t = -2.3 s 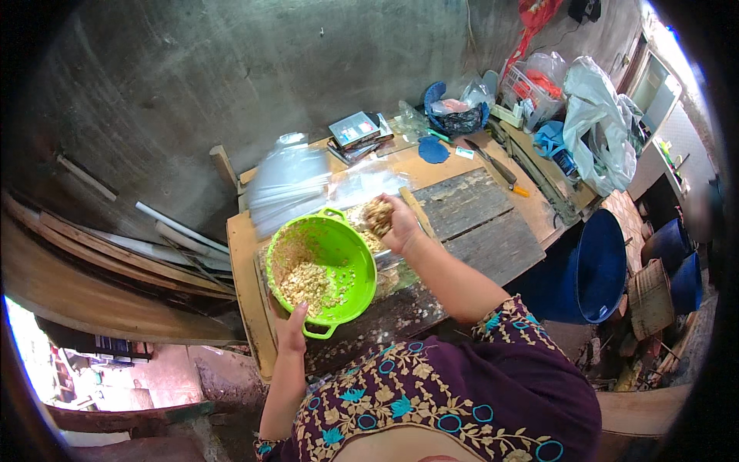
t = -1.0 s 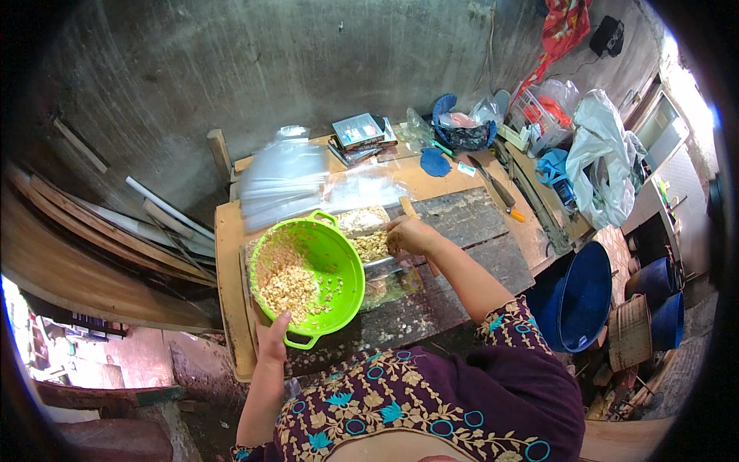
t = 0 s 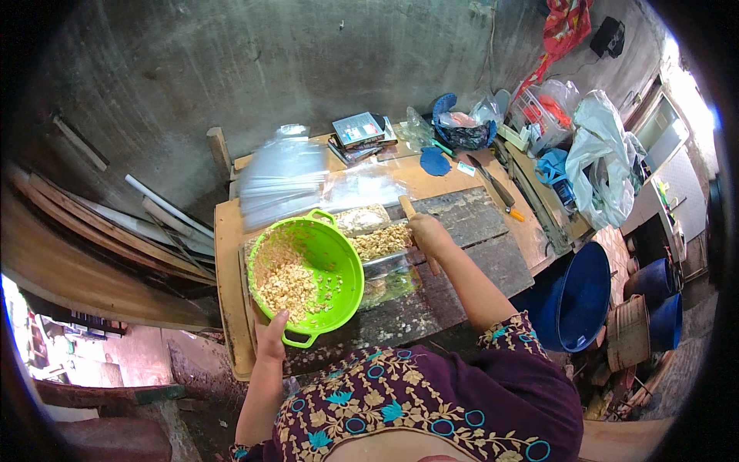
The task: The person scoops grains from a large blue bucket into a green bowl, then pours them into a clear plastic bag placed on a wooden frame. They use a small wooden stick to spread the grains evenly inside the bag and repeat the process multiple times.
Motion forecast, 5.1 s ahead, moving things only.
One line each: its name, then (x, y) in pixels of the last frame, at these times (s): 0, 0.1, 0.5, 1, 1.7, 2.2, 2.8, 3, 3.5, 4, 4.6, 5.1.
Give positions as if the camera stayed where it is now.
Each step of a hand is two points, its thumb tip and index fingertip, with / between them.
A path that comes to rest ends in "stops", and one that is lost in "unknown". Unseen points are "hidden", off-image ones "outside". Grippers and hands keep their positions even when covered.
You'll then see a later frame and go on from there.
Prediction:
green plastic colander bowl: (305, 278) (305, 278) (306, 278) (281, 197) (298, 157) (306, 154) stops
flat wooden stick: (419, 233) (419, 233) (419, 233) (419, 233) (416, 251) (420, 250) (409, 264) (378, 272) (329, 282) (334, 283) (268, 301) (411, 249)
clear plastic bag of grains: (369, 246) (369, 246) (369, 246) (369, 246) (369, 246) (369, 246) (369, 246) (369, 246) (369, 246) (369, 246) (369, 246) (291, 273)
left hand: (284, 314)/(266, 285) (284, 313)/(268, 286) (283, 314)/(272, 289) (249, 220)/(268, 214) (278, 168)/(275, 174) (357, 276)/(363, 266) (331, 284)/(332, 274) (285, 283)/(279, 272) (265, 287)/(240, 271) (270, 287)/(248, 269) (266, 291)/(246, 270) (269, 283)/(240, 265)
right hand: (412, 233)/(406, 231) (411, 230)/(405, 227) (361, 240)/(348, 233) (428, 229)/(436, 218) (425, 286)/(422, 283) (425, 279)/(421, 277) (413, 281)/(410, 280) (385, 290)/(383, 289) (346, 305)/(345, 303) (345, 308)/(348, 305) (292, 325)/(297, 323) (411, 274)/(412, 270)

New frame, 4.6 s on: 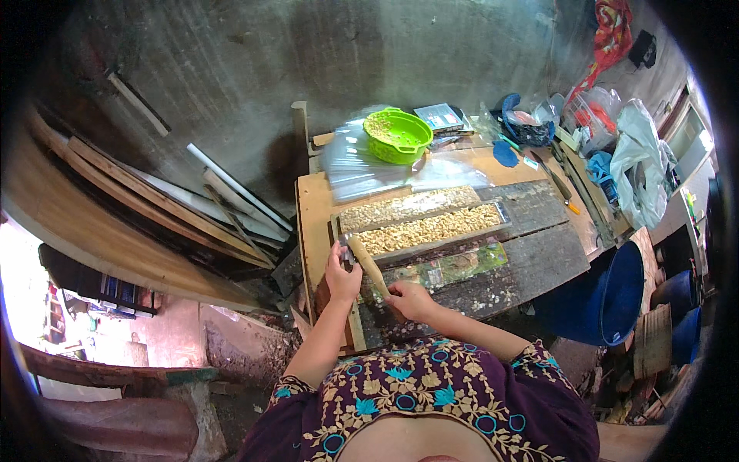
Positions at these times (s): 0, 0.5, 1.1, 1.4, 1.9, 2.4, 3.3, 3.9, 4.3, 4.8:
flat wooden stick: (371, 269) (505, 225) (531, 217) (533, 223) stops
left hand: (356, 264)/(336, 241) (361, 255)/(331, 236) (351, 249)/(333, 234) (358, 258)/(338, 248) (368, 257)/(350, 244) (377, 259)/(355, 238) (382, 258)/(361, 236) (388, 270)/(372, 232) (353, 252)/(349, 250) (350, 249)/(345, 243)
right hand: (387, 296)/(390, 295) (501, 250)/(499, 247) (521, 223)/(527, 213) (421, 211)/(419, 201) (357, 232)/(350, 225) (428, 208)/(427, 193) (492, 234)/(485, 210) (493, 243)/(485, 214) (492, 222)/(490, 217) (490, 216)/(488, 203)

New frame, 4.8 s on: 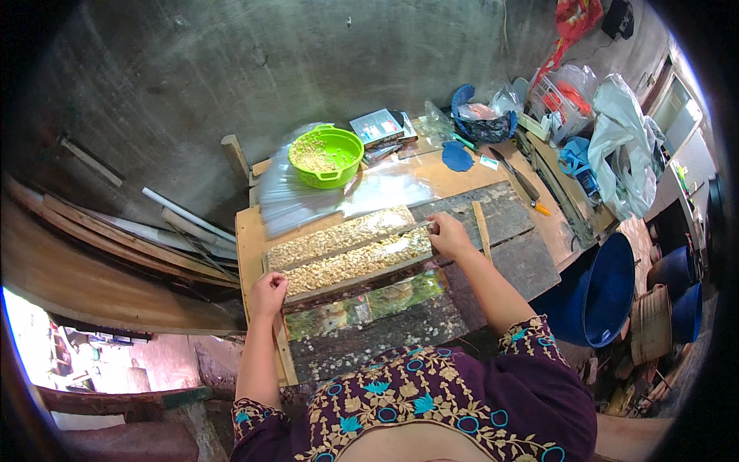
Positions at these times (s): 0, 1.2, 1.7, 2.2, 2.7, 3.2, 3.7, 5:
small thin metal pick: hidden hidden hidden hidden hidden hidden (570, 241) (370, 261)
left hand: (285, 282)/(281, 277) (316, 277)/(320, 267) (285, 281)/(287, 279) (285, 289)/(288, 287) (351, 271)/(351, 248) (341, 275)/(345, 255) (331, 278)/(336, 259) (342, 275)/(349, 269)
right hand: (434, 235)/(431, 220) (428, 238)/(425, 234) (429, 244)/(429, 242) (433, 242)/(432, 241) (433, 246)/(433, 244) (544, 240)/(546, 236) (566, 245)/(569, 248) (387, 267)/(380, 264)

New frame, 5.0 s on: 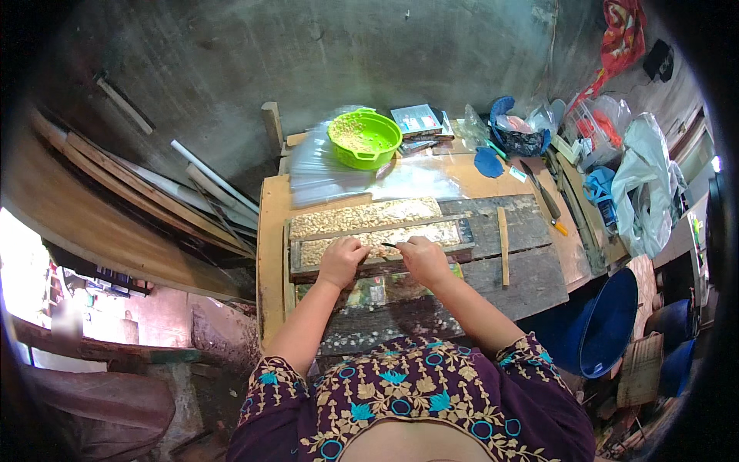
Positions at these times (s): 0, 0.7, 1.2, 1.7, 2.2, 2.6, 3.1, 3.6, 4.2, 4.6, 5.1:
small thin metal pick: (391, 245) (364, 246) (345, 241) (327, 250) (313, 252) (370, 217) (469, 236) (458, 242) (447, 243) (428, 241) (529, 259)
left hand: (361, 255)/(368, 250) (332, 259)/(345, 253) (310, 257)/(317, 254) (309, 262)/(313, 258) (305, 270)/(309, 262) (318, 265)/(317, 250) (432, 246)/(436, 226) (435, 251)/(439, 232) (404, 257)/(399, 223) (391, 262)/(383, 230) (406, 266)/(404, 234)
right hand: (407, 254)/(401, 249) (380, 256)/(374, 251) (362, 248)/(355, 243) (345, 255)/(339, 253) (328, 256)/(327, 255) (383, 227)/(380, 217) (476, 244)/(476, 237) (469, 255)/(465, 251) (456, 253)/(455, 249) (441, 252)/(439, 248) (493, 238)/(497, 230)

